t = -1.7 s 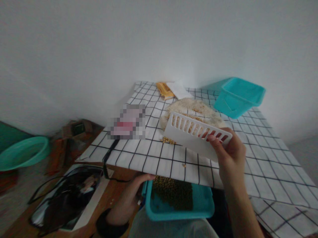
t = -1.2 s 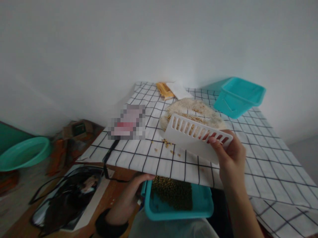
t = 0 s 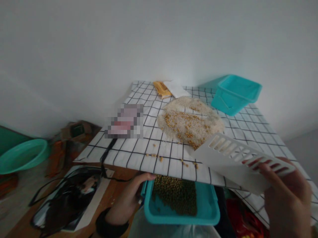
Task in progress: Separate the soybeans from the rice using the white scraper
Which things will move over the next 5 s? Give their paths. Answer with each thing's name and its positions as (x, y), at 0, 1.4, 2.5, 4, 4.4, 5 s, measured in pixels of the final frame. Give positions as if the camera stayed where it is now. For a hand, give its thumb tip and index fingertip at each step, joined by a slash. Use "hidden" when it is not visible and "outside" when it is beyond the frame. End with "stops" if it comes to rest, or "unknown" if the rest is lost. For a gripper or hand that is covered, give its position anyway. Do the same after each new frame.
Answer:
white slotted plastic scraper: (241, 163) (190, 142) (242, 149) (236, 160) (236, 161) (232, 158)
teal plastic tub of soybeans: (181, 201) (169, 193) (181, 201) (189, 206) stops
pile of mixed rice and soybeans: (189, 122) (189, 115) (186, 121) stops
left hand: (149, 192)/(153, 181) (135, 188)/(141, 175) (151, 194)/(154, 181) (158, 184)/(165, 186) (159, 185)/(164, 184) (160, 181)/(164, 183)
right hand: (258, 164)/(261, 164) (203, 141)/(205, 143) (259, 151)/(263, 153) (257, 161)/(259, 163) (257, 162)/(259, 163) (253, 157)/(255, 159)

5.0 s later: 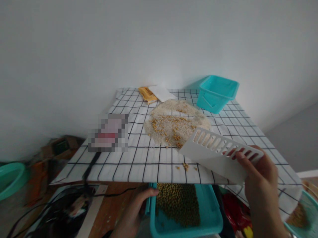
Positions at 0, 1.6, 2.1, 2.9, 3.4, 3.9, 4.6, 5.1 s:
white slotted plastic scraper: (219, 155) (210, 139) (224, 140) (226, 145) (247, 159) (246, 162) (247, 165) (248, 166)
teal plastic tub of soybeans: (185, 210) (187, 210) (187, 211) (188, 211) (191, 212) (194, 212) (198, 212) (197, 212)
left hand: (153, 189)/(157, 191) (155, 214)/(154, 192) (157, 212)/(155, 192) (154, 206)/(156, 192) (157, 205)/(157, 193) unknown
right hand: (235, 152)/(239, 153) (226, 138)/(228, 138) (241, 141)/(245, 144) (245, 147)/(247, 148) (266, 161)/(269, 163) (266, 166)/(270, 167) (266, 169)/(271, 169) (269, 169)/(273, 170)

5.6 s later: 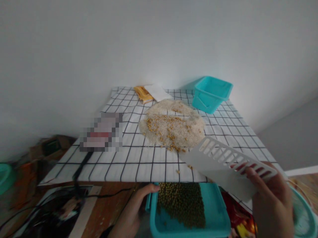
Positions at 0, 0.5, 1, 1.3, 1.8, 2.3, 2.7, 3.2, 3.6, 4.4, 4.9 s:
white slotted plastic scraper: (228, 167) (229, 168) (226, 156) (222, 155) (222, 158) (227, 161) (219, 165) (217, 160) (221, 152) (219, 149) (217, 149)
right hand: (245, 167)/(246, 167) (248, 166)/(250, 167) (243, 155)/(246, 157) (239, 154)/(244, 156) (239, 156)/(240, 160) (244, 159)/(246, 161) (237, 162)/(238, 165) (234, 155)/(238, 158) (237, 149)/(242, 155) (236, 148)/(239, 151) (233, 149)/(237, 153)

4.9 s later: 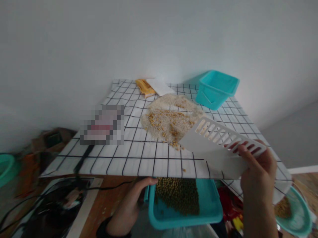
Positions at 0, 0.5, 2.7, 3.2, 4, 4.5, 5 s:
white slotted plastic scraper: (221, 145) (217, 146) (213, 145) (216, 141) (225, 148) (218, 156) (206, 146)
right hand: (238, 146)/(242, 150) (234, 144)/(237, 148) (229, 142)/(232, 144) (235, 140)/(237, 143) (242, 148)/(247, 152) (237, 153)/(240, 154) (222, 143)/(224, 146)

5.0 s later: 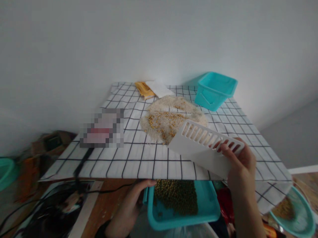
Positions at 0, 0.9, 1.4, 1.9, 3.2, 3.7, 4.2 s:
white slotted plastic scraper: (205, 147) (214, 141) (213, 145) (210, 147) (209, 134) (212, 137) (214, 141)
right hand: (221, 144)/(223, 147) (231, 140)/(233, 143) (229, 144)/(232, 146) (226, 145)/(229, 148) (222, 136)/(223, 137) (225, 137)/(230, 138) (229, 142)/(232, 143)

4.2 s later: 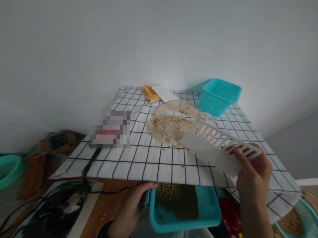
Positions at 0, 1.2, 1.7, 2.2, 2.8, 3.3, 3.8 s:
white slotted plastic scraper: (219, 146) (213, 153) (214, 153) (210, 151) (201, 146) (193, 149) (191, 156)
right hand: (234, 148)/(237, 149) (229, 154)/(231, 155) (230, 152)/(232, 155) (224, 150)/(226, 152) (215, 146)/(217, 148) (209, 145)/(211, 148) (207, 152)/(210, 154)

